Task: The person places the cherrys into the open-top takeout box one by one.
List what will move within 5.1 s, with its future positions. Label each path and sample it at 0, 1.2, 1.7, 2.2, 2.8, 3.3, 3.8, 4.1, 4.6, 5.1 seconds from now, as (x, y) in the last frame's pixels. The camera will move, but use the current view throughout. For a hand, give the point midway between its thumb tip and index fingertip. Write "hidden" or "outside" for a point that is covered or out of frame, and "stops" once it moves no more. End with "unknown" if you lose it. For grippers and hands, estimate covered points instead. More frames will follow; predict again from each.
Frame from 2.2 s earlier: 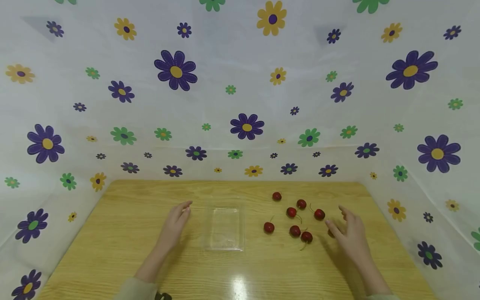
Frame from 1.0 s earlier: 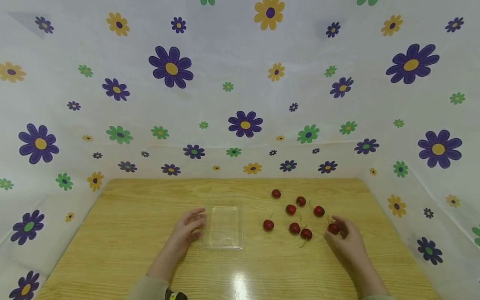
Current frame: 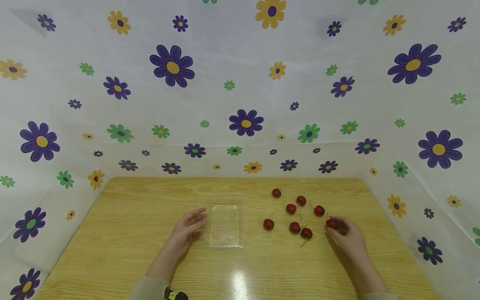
dark red cherry: (331, 223) (283, 206) (263, 205) (244, 210) (228, 223) (226, 228) (225, 231) (226, 237) stops
right hand: (326, 220) (281, 204) (261, 203) (242, 209) (227, 221) (226, 227) (226, 229) (225, 228) (229, 221) (244, 212)

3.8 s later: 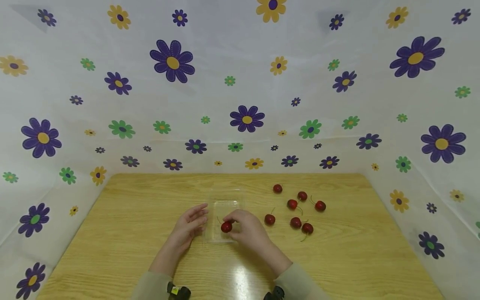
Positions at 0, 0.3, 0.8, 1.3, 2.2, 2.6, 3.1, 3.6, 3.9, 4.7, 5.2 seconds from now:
right hand: (228, 225) (227, 224) (230, 217) (246, 208) (283, 197) (297, 194) (311, 195) (321, 196) (321, 199) (318, 202) (318, 203)

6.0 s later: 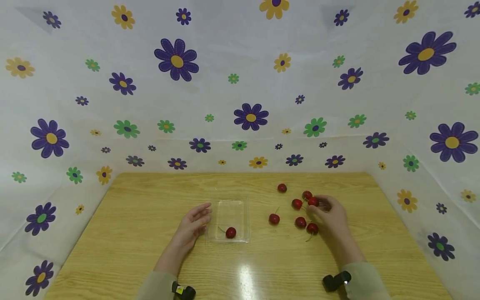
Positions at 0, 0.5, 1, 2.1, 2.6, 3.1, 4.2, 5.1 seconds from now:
bright red cherry: (313, 203) (298, 201) (283, 201) (248, 212) (237, 220) (233, 225) (239, 221) (239, 221)
right hand: (310, 199) (298, 199) (282, 199) (248, 210) (237, 218) (234, 223) (235, 222) (252, 211)

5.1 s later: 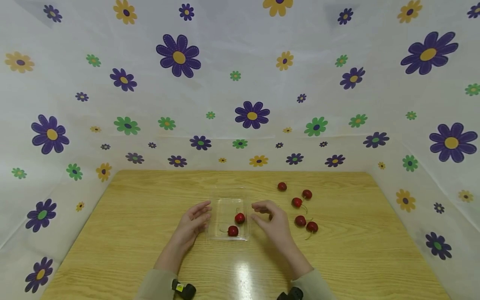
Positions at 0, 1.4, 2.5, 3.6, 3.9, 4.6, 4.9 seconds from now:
right hand: (252, 209) (294, 207) (314, 214) (312, 221) (311, 222) (312, 221) (309, 218)

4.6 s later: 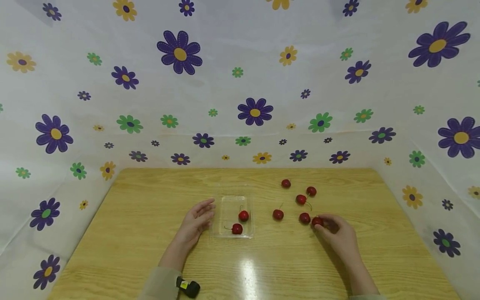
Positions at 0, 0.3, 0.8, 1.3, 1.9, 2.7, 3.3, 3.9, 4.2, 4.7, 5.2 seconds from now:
dark red cherry: (317, 222) (315, 219) (305, 216) (290, 213) (272, 210) (254, 208) (240, 212) (234, 215) (233, 218) (232, 221) (228, 219)
right hand: (316, 218) (314, 215) (304, 213) (290, 211) (271, 207) (254, 206) (241, 209) (235, 213) (234, 216) stops

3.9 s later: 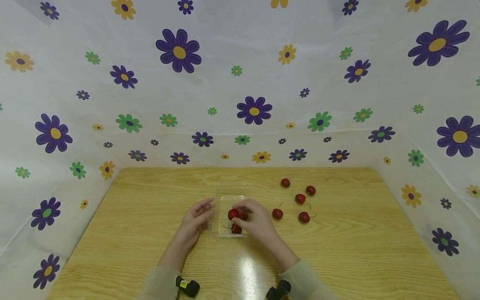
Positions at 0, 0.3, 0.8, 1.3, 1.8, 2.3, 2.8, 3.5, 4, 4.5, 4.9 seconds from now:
right hand: (234, 212) (233, 215) (231, 218) (232, 217) (233, 216) (235, 212) (247, 203) (272, 196) (286, 192) (299, 188) (304, 185)

